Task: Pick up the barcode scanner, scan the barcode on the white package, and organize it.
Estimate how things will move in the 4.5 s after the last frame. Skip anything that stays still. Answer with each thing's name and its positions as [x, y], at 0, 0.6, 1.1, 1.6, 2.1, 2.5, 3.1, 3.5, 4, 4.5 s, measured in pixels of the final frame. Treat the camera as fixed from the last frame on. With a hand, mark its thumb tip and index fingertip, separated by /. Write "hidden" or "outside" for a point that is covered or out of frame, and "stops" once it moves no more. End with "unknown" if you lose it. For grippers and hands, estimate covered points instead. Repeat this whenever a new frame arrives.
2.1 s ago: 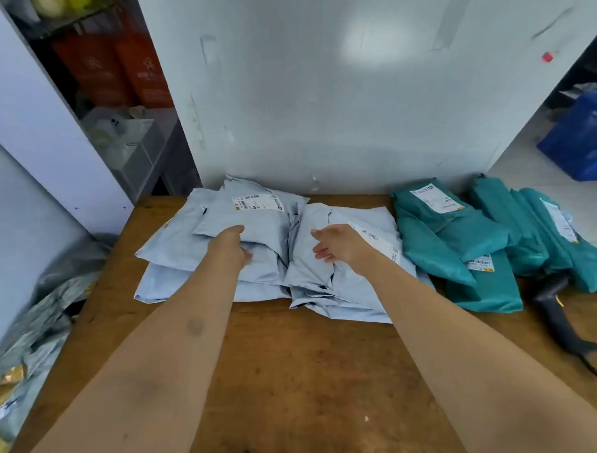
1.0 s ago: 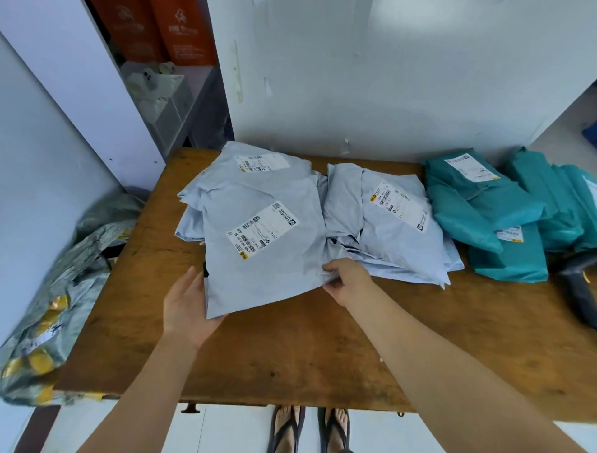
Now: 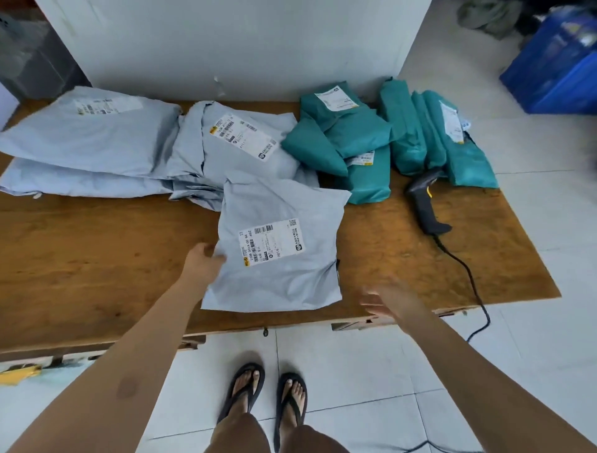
black barcode scanner: [424, 203] [423, 199] [393, 247] [312, 273] [289, 277] [290, 277] [294, 276] [274, 255] [211, 241] [214, 211]
white mailer package: [278, 245] [265, 252] [284, 263] [272, 263] [246, 268] [246, 266] [248, 269] [179, 275] [41, 260] [43, 271]
white mailer package: [98, 131] [98, 131] [98, 131] [98, 131] [98, 131] [98, 131] [98, 131] [98, 131] [98, 131] [82, 128]
left hand: [223, 256]/[212, 248] [202, 230]/[218, 223] [243, 238]/[225, 212] [218, 265]/[221, 262] [199, 249]/[202, 238] [198, 248]/[200, 234] [211, 256]/[204, 257] [125, 268]/[126, 262] outside [97, 136]/[108, 157]
right hand: [361, 291]/[366, 279] [409, 215]/[432, 201] [389, 263]/[398, 244] [308, 296]/[302, 283] [283, 298]/[277, 287] [282, 298]/[277, 287] [283, 298]/[280, 286] [260, 277]/[259, 265] [198, 260]/[192, 245] [198, 232]/[192, 217]

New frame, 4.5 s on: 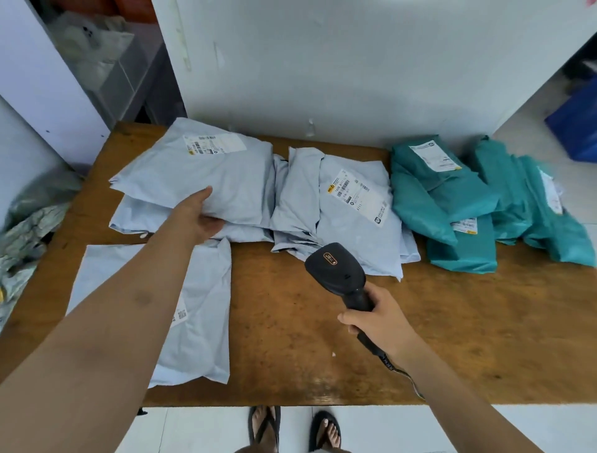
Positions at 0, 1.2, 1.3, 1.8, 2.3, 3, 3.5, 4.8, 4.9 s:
black barcode scanner: [353, 291] [444, 333] [464, 332] [527, 382] [461, 395] [447, 387] [448, 383] [409, 345] [390, 344]
white mailer package: [201, 173] [201, 228] [204, 232] [358, 336] [346, 335] [346, 336] [350, 337] [217, 355] [156, 340]
left hand: [219, 186]/[217, 202] [191, 245]/[203, 234] [192, 265]/[221, 240] [316, 332]/[320, 338] [319, 345]/[301, 340] [319, 344]/[301, 337] [329, 345]/[310, 335] [195, 347]/[194, 315] [108, 322]/[86, 296]
right hand: [337, 314]/[338, 300] [425, 363]/[415, 337] [439, 356]/[432, 334] [496, 399]/[500, 385] [449, 419]/[441, 401] [441, 409]/[433, 397] [445, 406]/[436, 395] [393, 368]/[399, 362] [375, 366]/[383, 362]

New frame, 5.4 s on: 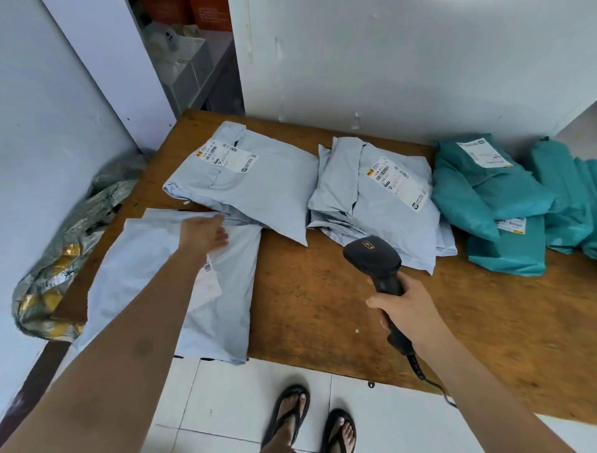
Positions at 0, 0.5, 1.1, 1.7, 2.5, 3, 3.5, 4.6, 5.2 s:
black barcode scanner: [386, 285] [397, 281] [482, 307] [492, 382] [468, 372] [419, 347] [417, 304] [455, 282] [528, 369]
white mailer package: [250, 177] [248, 160] [298, 269] [384, 356] [379, 355] [188, 291] [201, 305] stops
white mailer package: hidden [262, 190] [262, 190] [262, 190] [262, 190] [262, 190] [248, 175] [252, 144] [397, 316]
left hand: [227, 214]/[225, 225] [245, 149]/[239, 145] [225, 259]/[236, 261] [354, 320]/[342, 311] [348, 318]/[341, 310] [159, 244]/[139, 228] [253, 190]/[248, 190] [228, 158]/[233, 128] [347, 310]/[335, 294]
right hand: [367, 300]/[370, 290] [378, 296]/[384, 290] [449, 316]/[461, 313] [466, 394]/[464, 379] [445, 387]/[444, 374] [394, 360]/[405, 363] [393, 315]/[394, 308] [421, 289]/[427, 280] [494, 378]/[503, 370]

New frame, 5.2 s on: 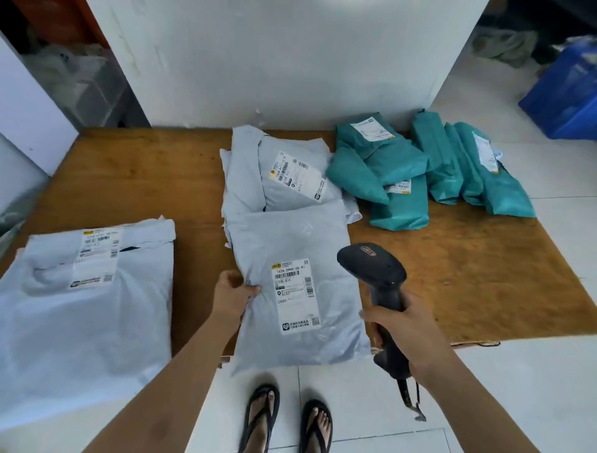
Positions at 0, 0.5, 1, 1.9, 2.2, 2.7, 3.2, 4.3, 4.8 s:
black barcode scanner: [384, 299] [333, 330] [329, 338] [332, 337] [350, 297] [298, 274] [296, 264] [409, 240] [346, 279]
white mailer package: [297, 285] [296, 285] [297, 285] [297, 284] [282, 282] [89, 318] [98, 315] [83, 308] [83, 308]
white mailer package: [285, 173] [285, 173] [285, 173] [285, 173] [285, 173] [285, 173] [285, 173] [287, 181] [284, 281]
left hand: [260, 292]/[247, 279] [261, 282]/[258, 279] [261, 284]/[260, 281] [268, 284]/[262, 277] [261, 277]/[255, 257] [14, 315]/outside [126, 241]/[80, 235] [284, 197]/[276, 197] [259, 287]/[253, 282]
right hand: [362, 314]/[366, 305] [317, 348]/[317, 341] [313, 359]/[312, 350] [315, 360]/[314, 348] [326, 316]/[331, 318] [274, 295]/[283, 294] [271, 279]/[278, 275] [388, 252]/[392, 249] [327, 295]/[325, 285]

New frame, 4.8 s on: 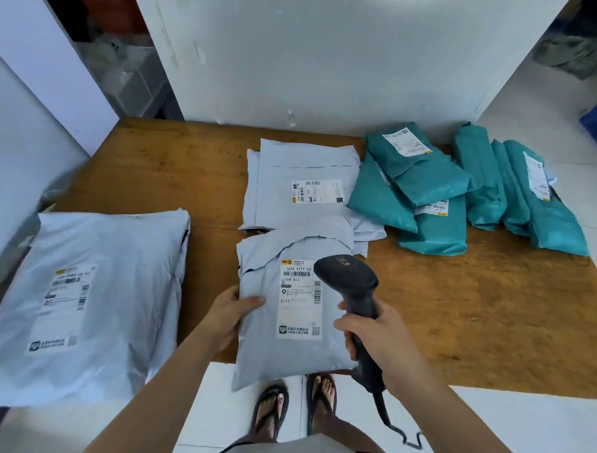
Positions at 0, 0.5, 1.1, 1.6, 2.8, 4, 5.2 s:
black barcode scanner: [359, 309] [328, 339] [346, 328] [385, 299] [415, 288] [308, 312] [390, 255]
white mailer package: [294, 299] [287, 303] [258, 303] [250, 303] [250, 303] hidden hidden
white mailer package: [308, 182] [308, 182] [308, 182] [308, 182] [262, 274] [219, 293] [127, 312]
white mailer package: [252, 187] [252, 187] [252, 187] [252, 187] [252, 187] [252, 187] [307, 125]
left hand: [268, 299]/[263, 292] [265, 299]/[257, 294] [244, 288]/[234, 276] [278, 204]/[268, 196] [221, 242]/[240, 234] [158, 262]/[154, 264] [270, 103]/[266, 85]
right hand: [336, 324]/[336, 312] [306, 352]/[308, 348] [322, 344]/[325, 337] [357, 311]/[365, 312] [383, 294]/[392, 294] [286, 330]/[287, 322] [361, 264]/[364, 258]

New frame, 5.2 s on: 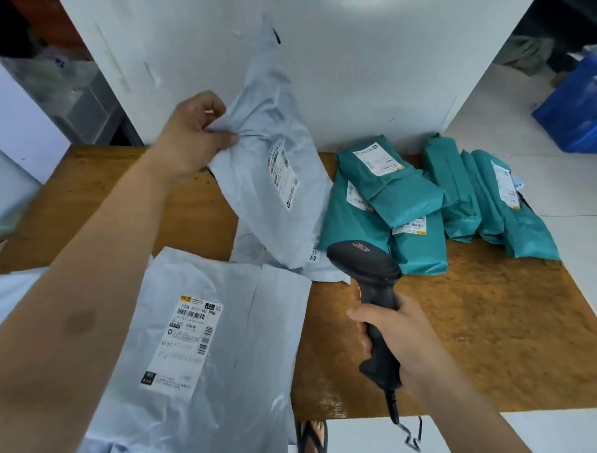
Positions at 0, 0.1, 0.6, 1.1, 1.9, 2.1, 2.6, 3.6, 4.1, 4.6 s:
black barcode scanner: [376, 302] [383, 294] [396, 304] [391, 314] [316, 383] [295, 395] [289, 395] [248, 407] [325, 376] [448, 289]
white mailer package: [275, 163] [256, 151] [258, 264] [259, 359] [223, 370] [228, 369] [214, 365] [215, 367] [209, 348] [209, 348]
left hand: [232, 141]/[225, 126] [199, 127]/[202, 101] unknown
right hand: [346, 313]/[349, 306] [351, 304]/[356, 299] [359, 310]/[368, 314] [351, 321]/[360, 319] [289, 404]/[291, 392] [268, 414]/[271, 409] [260, 417]/[263, 409] [217, 425]/[222, 422] [291, 386]/[295, 378] [416, 299]/[423, 295]

